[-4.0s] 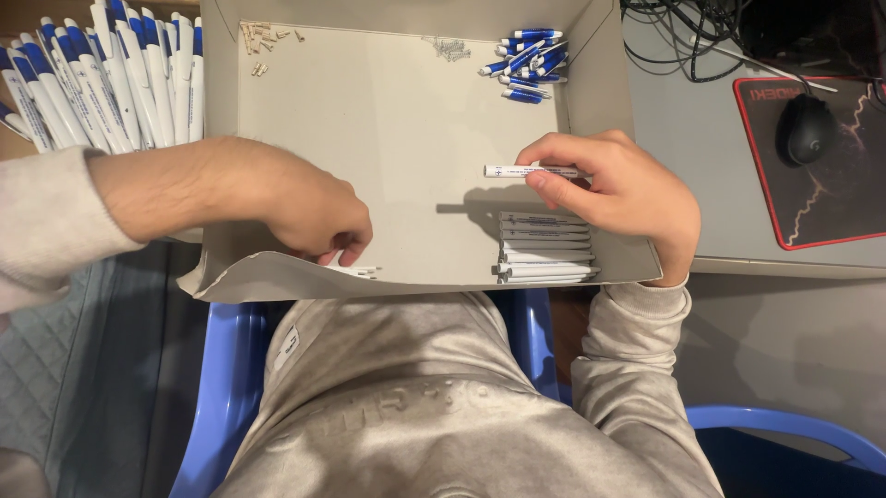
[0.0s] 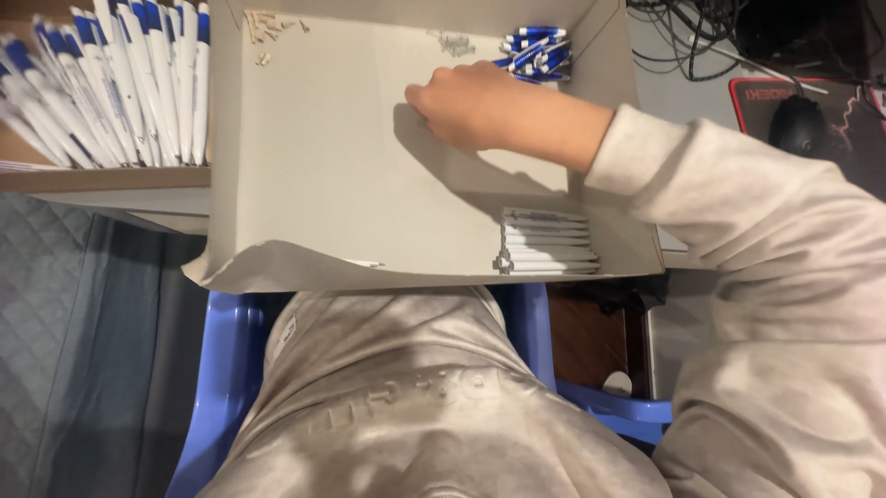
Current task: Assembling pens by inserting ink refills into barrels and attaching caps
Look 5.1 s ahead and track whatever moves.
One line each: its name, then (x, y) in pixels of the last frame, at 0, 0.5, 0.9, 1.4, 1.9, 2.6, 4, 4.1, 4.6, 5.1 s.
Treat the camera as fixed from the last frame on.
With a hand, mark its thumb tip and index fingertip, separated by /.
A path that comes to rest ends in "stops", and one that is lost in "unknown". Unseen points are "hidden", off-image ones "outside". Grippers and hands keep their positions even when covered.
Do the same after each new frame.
white pen barrel: hidden (335, 70) (402, 91) (480, 137) (486, 161) (478, 159) stops
blue pen cap with white clip: hidden (231, 66) (314, 93) (392, 132) (405, 162) (396, 162) (387, 152) stops

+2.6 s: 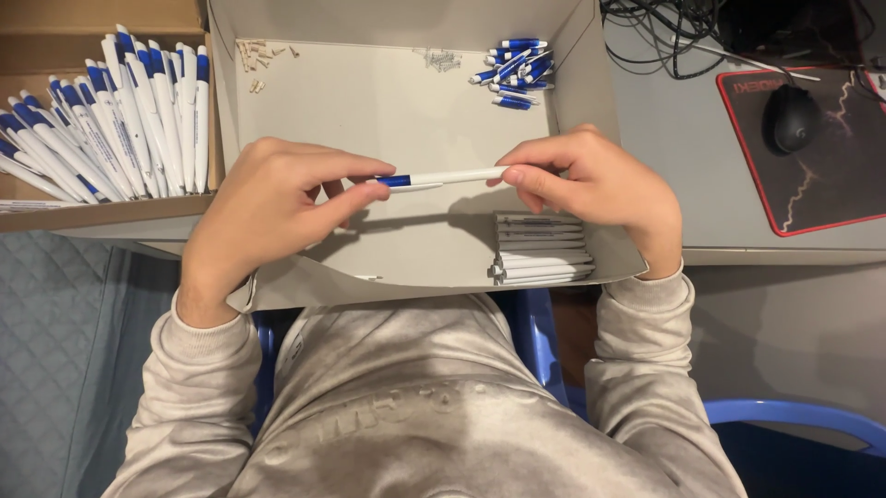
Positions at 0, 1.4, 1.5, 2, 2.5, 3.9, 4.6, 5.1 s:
left hand: (385, 194)/(394, 178) (372, 181)/(383, 186) (373, 180)/(383, 175) (380, 181)/(370, 208) (376, 176)/(376, 193) (374, 175)/(382, 180) stops
right hand: (509, 173)/(499, 192) (520, 182)/(518, 205) (526, 178)/(522, 201) (516, 179)/(518, 189) stops

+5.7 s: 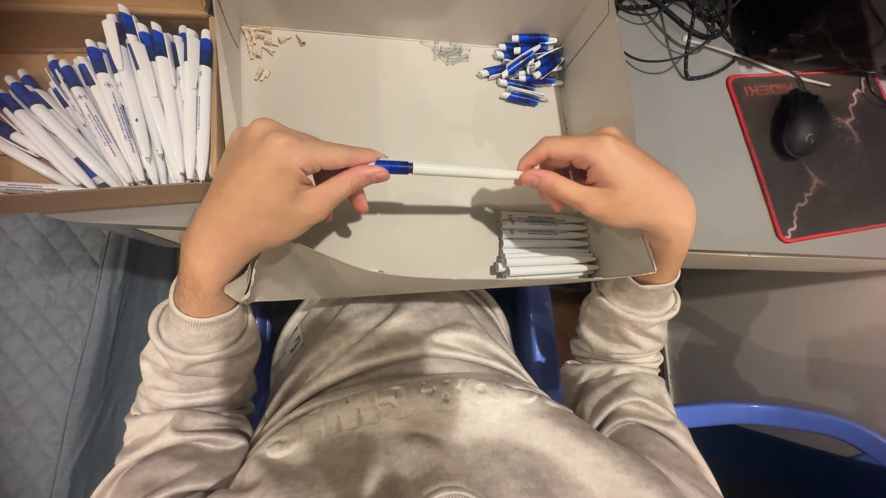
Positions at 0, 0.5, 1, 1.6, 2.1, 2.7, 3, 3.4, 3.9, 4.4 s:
left hand: (379, 169)/(388, 172) (379, 169)/(388, 175) (379, 169)/(387, 176) (378, 171)/(387, 177) (381, 173)/(386, 180) (380, 174)/(389, 180) (381, 174)/(388, 180) (380, 175)/(389, 178) (384, 176)/(382, 194) (390, 188)/(393, 167)

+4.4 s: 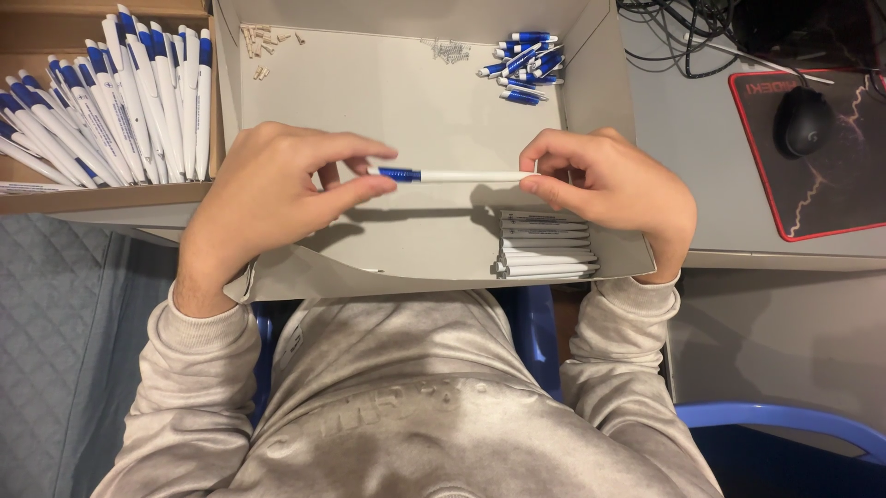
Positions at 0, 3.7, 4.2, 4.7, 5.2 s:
white pen barrel: (479, 176) (539, 86) (534, 90) (528, 89) (522, 98)
blue pen cap with white clip: (397, 174) hidden (536, 48) stops
right hand: (525, 183)/(530, 181) (587, 122)/(575, 133) (582, 123)/(570, 133) (579, 120)/(568, 134) (575, 125)/(564, 139)

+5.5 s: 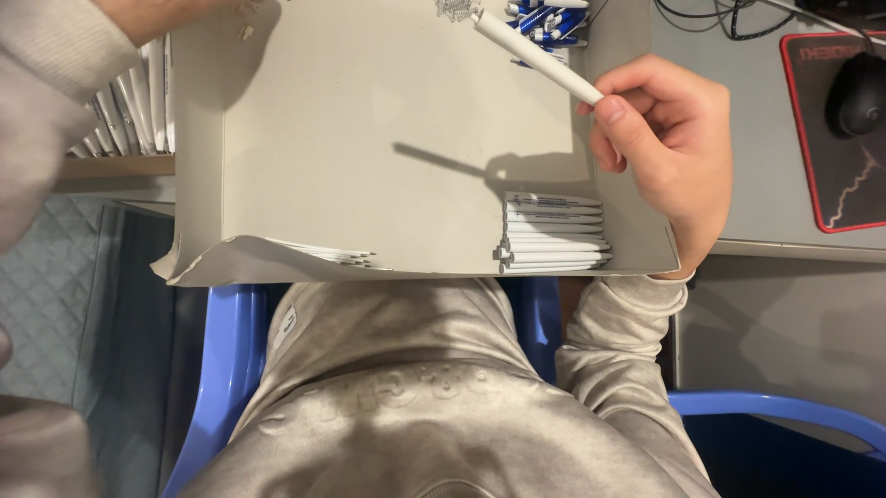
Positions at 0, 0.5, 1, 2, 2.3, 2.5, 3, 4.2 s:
white pen barrel: (541, 61) (521, 80) (515, 118) (528, 139) (549, 139) (559, 139) (590, 129) (565, 139)
thin white ink refill: hidden hidden hidden (457, 149) (454, 147) (441, 144) (416, 138) (363, 237)
left hand: (340, 105)/(304, 80) (435, 86)/(456, 19) (414, 101)/(437, 93) (345, 153)/(394, 146) (315, 151)/(346, 162) (304, 158)/(325, 166) (270, 145)/(285, 162) (397, 187)/(413, 178)
right hand: (601, 97)/(589, 113) (586, 102)/(585, 116) (520, 127)/(509, 94) (498, 154)/(500, 135) (518, 149)/(518, 141) (529, 150)/(530, 145) (546, 155)/(561, 138) (541, 152)/(534, 140)

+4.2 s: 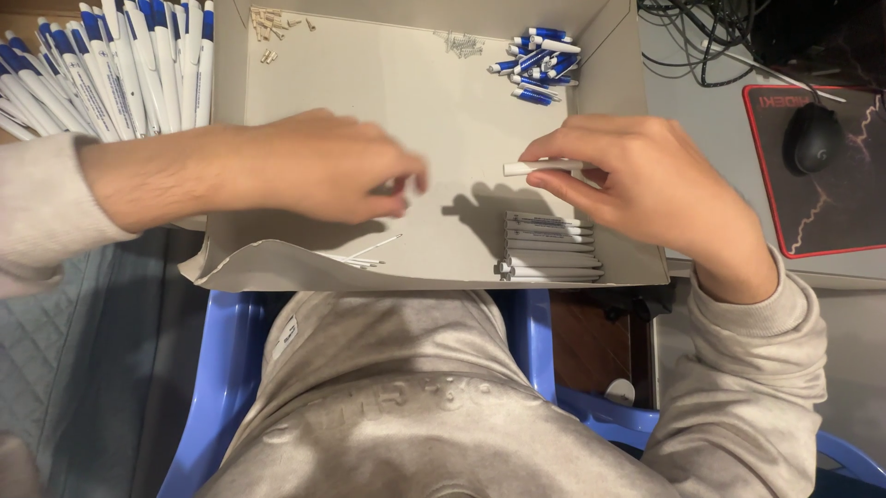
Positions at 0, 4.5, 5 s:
white pen barrel: (556, 167) (550, 246) (550, 244)
right hand: (535, 178)/(529, 167) (531, 257)/(527, 250) (528, 255)/(533, 249)

